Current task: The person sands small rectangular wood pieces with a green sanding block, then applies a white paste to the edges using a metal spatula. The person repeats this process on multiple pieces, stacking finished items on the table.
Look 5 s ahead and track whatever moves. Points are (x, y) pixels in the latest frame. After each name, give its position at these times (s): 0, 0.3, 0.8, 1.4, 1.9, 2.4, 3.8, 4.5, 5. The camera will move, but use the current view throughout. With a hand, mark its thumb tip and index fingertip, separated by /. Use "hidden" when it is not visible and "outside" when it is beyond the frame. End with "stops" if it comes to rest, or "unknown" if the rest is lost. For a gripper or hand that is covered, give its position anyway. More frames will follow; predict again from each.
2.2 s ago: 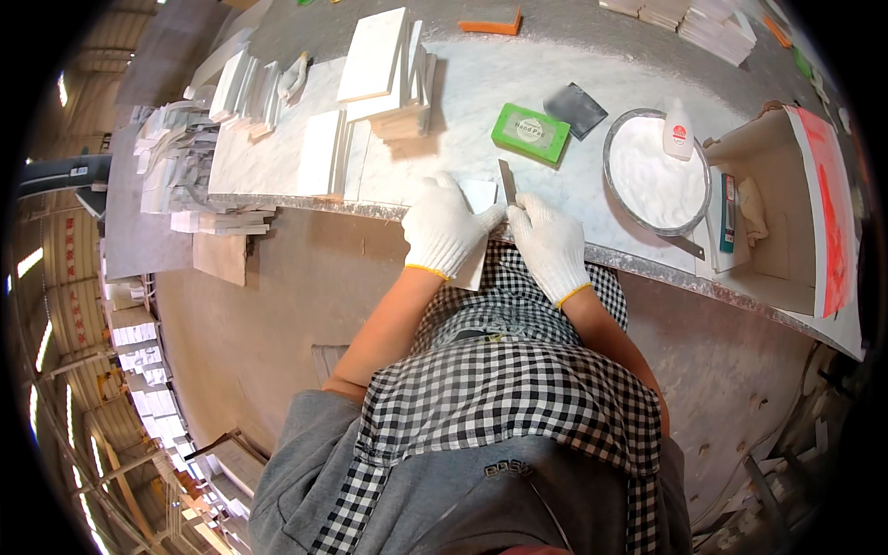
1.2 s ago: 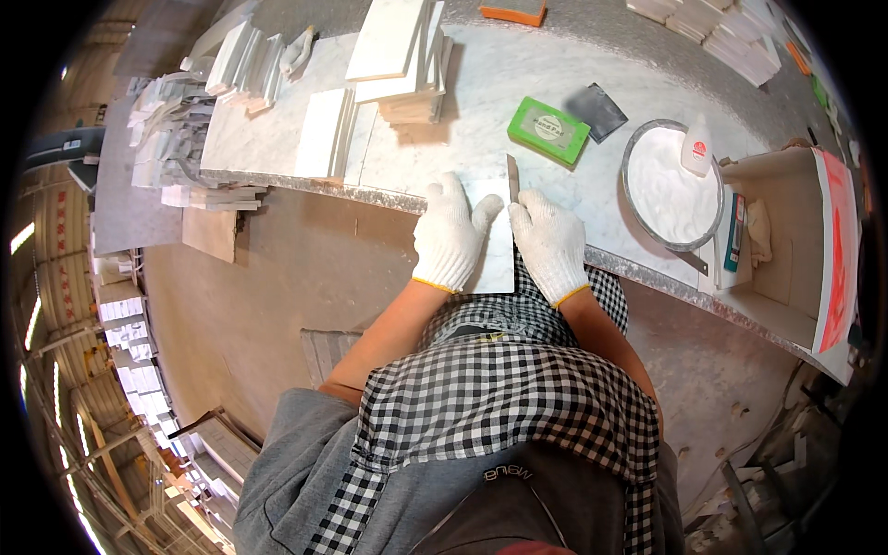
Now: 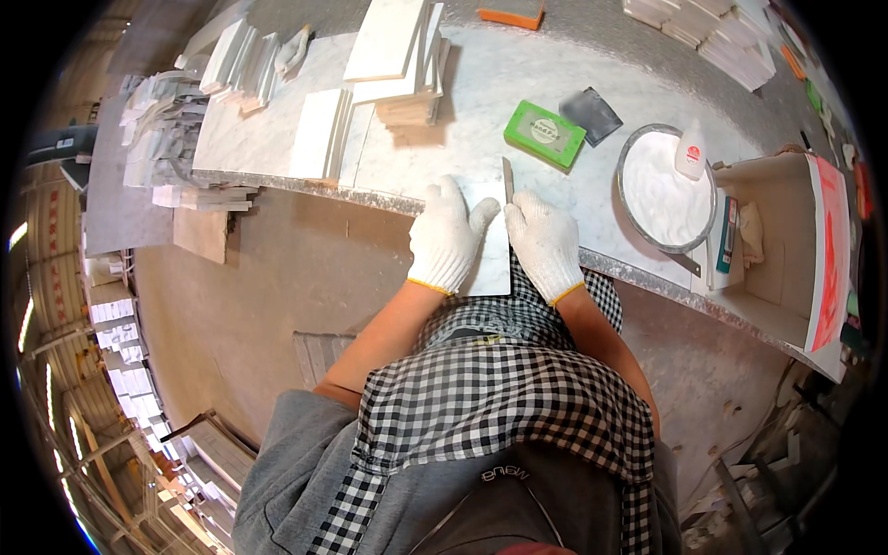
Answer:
white rectangular tile: (484, 239) (485, 238) (480, 241) (484, 249) (486, 253) (484, 255) (470, 238) (458, 217) (456, 213)
flat metal spatula blade: (508, 182) (505, 180) (532, 216) (527, 209) (509, 227) (506, 232) (499, 209) (515, 210) (504, 213)
left hand: (495, 204)/(451, 195) (496, 204)/(451, 193) (485, 207)/(467, 194) (472, 227)/(478, 215) (482, 238)/(486, 227) (487, 235)/(487, 224) (485, 214)/(452, 182) (419, 175)/(429, 168) (409, 175)/(421, 164)
right hand: (510, 206)/(517, 210) (511, 205)/(516, 203) (537, 239)/(540, 241) (539, 233)/(535, 233) (538, 241)/(532, 241) (540, 240)/(532, 237) (520, 226)/(525, 226) (526, 233)/(523, 230) (510, 256)/(500, 225)

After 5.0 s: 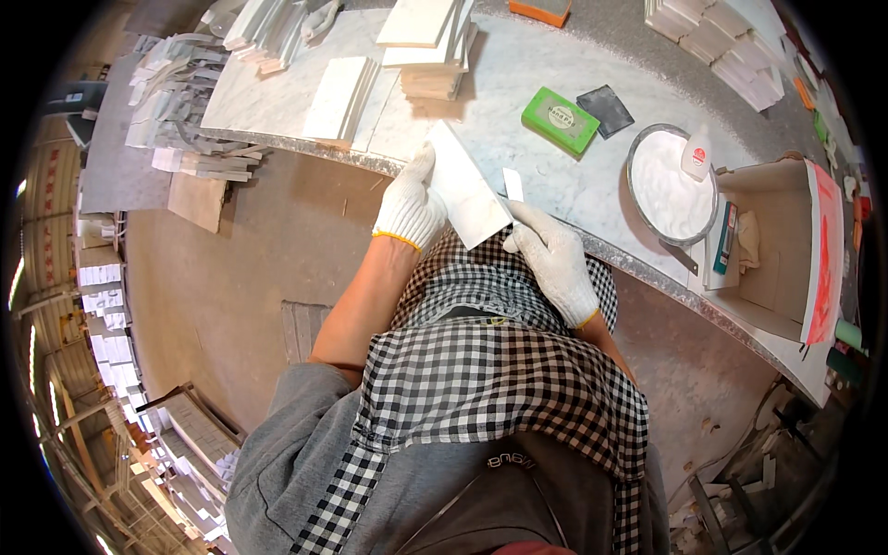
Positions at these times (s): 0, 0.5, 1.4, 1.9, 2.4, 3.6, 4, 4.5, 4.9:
white rectangular tile: (466, 187) (475, 179) (498, 168) (488, 172) (468, 177) (437, 189) (444, 182) (451, 184) (453, 185)
flat metal spatula blade: (515, 190) (521, 182) (547, 217) (585, 199) (622, 180) (686, 212) stops
green sanding block: (559, 121) (559, 121) (559, 121) (559, 121) (559, 121) (544, 119) (472, 158) (494, 155) (505, 143)
left hand: (424, 147)/(435, 138) (424, 144)/(441, 138) (461, 159)/(460, 137) (453, 153)/(462, 131) (440, 148)/(446, 132) (438, 166)/(435, 164) (452, 180)/(440, 176) (456, 185)/(443, 175) (457, 176)/(449, 169)
right hand: (516, 233)/(509, 203) (493, 220)/(492, 202) (536, 204)/(528, 185) (522, 215)/(514, 197) (632, 223)/(625, 207) (545, 141)/(555, 100) (481, 180)/(482, 133) (495, 174)/(501, 140) (505, 161)/(519, 124)

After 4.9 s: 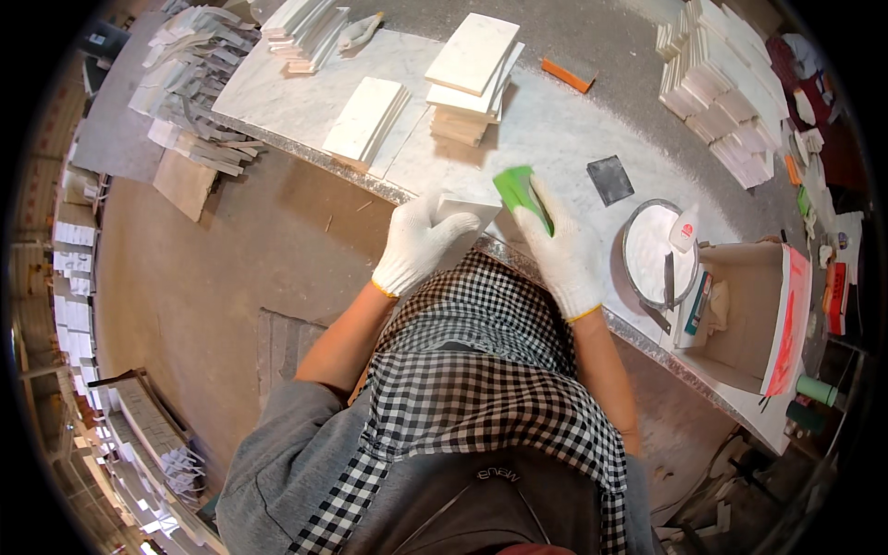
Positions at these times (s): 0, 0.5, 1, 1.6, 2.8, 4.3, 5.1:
white rectangular tile: (465, 229) (462, 223) (474, 238) (451, 216) (456, 214) (451, 250) (460, 265)
green sanding block: (523, 200) (489, 189) (557, 185) (494, 228) (554, 199) (499, 232) (494, 232)
left hand: (471, 222)/(461, 213) (480, 219)/(468, 213) (469, 204)/(469, 197) (444, 180)/(449, 171) (417, 193)/(433, 189) (453, 222)/(447, 228) (466, 240)/(455, 242)
right hand: (519, 216)/(536, 183) (471, 215)/(496, 162) (547, 204)/(582, 169) (487, 247)/(517, 198) (476, 247)/(477, 232) (497, 254)/(515, 201) (490, 251)/(504, 204)

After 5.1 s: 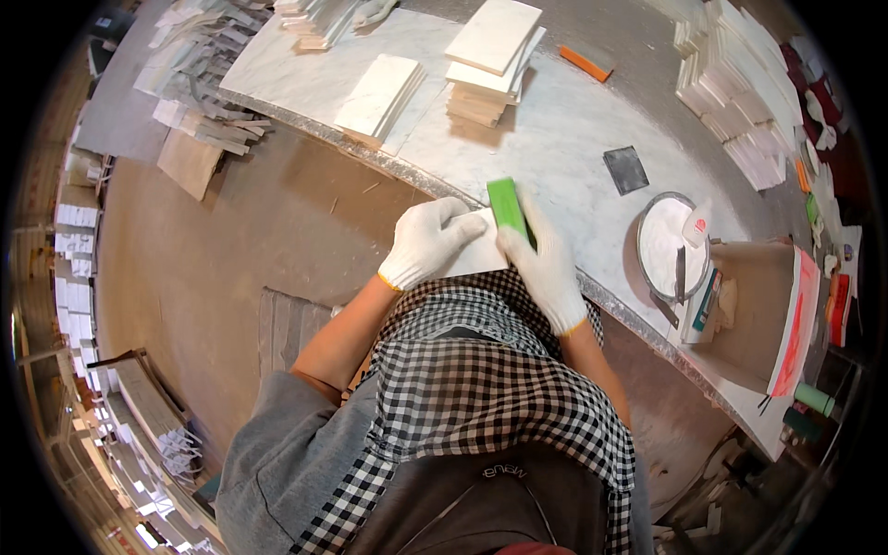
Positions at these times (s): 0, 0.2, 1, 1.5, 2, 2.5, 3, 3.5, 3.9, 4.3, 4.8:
white rectangular tile: (472, 247) (464, 239) (464, 225) (470, 246) (477, 258) (480, 265) (472, 230) (470, 219) (468, 222) (472, 227) (471, 233)
green sanding block: (509, 214) (508, 235) (516, 240) (509, 216) (511, 197) (513, 189) (576, 191) stops
left hand: (479, 221)/(466, 224) (478, 216)/(465, 219) (467, 200)/(459, 206) (478, 211)/(465, 218) (490, 218)/(476, 226) (492, 228)/(479, 235) (472, 205)/(467, 208) (458, 194)/(457, 191) (456, 194)/(458, 194) (463, 197)/(469, 197) (462, 199)/(469, 199)
right hand: (504, 233)/(519, 187) (504, 252)/(520, 208) (503, 264)/(517, 218) (498, 239)/(512, 198) (502, 219)/(514, 179) (503, 209)/(518, 170) (558, 206)/(582, 179) (493, 236)/(514, 200) (499, 250)/(522, 214) (494, 246)/(515, 216) (495, 243)/(509, 222)

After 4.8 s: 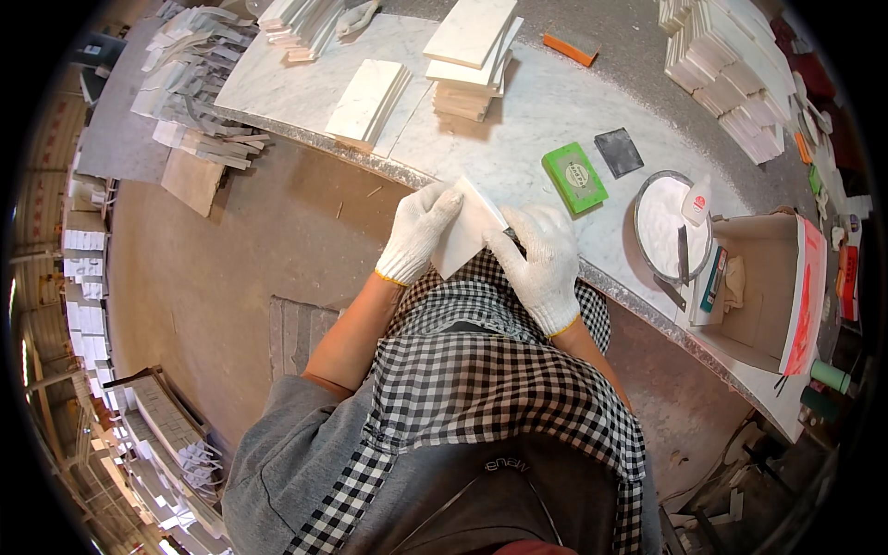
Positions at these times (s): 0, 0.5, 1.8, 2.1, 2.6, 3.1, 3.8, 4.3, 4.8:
white rectangular tile: (466, 226) (467, 230) (601, 247) (611, 244) stops
left hand: (455, 194)/(463, 193) (457, 193)/(466, 200) (613, 198)/(613, 207) (623, 197)/(623, 208) (624, 195)/(625, 207) (622, 199)/(619, 214) stops
right hand: (490, 234)/(502, 213) (569, 217)/(575, 204) (687, 263)/(688, 264) (679, 260)/(675, 263) (683, 264)/(677, 259) (683, 260)/(679, 254) (683, 261)/(680, 254) (683, 261)/(683, 254) (681, 267)/(682, 268)

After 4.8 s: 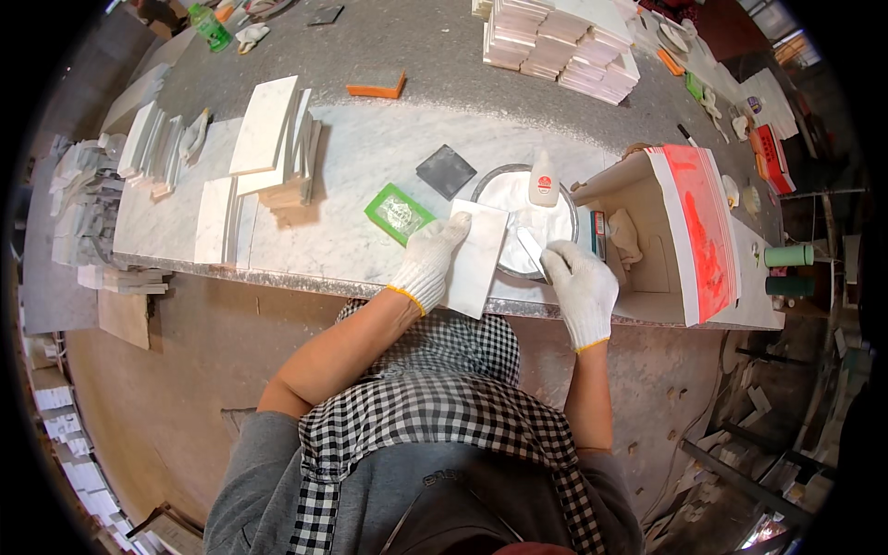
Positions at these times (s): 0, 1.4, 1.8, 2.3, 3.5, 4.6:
small white glue bottle with red label: (544, 180) (554, 258) stops
right hand: (549, 253)/(554, 252) (568, 254)/(562, 247) (566, 252)/(561, 247) (567, 252)/(561, 247) (565, 252)/(562, 246) (560, 251)/(564, 245)

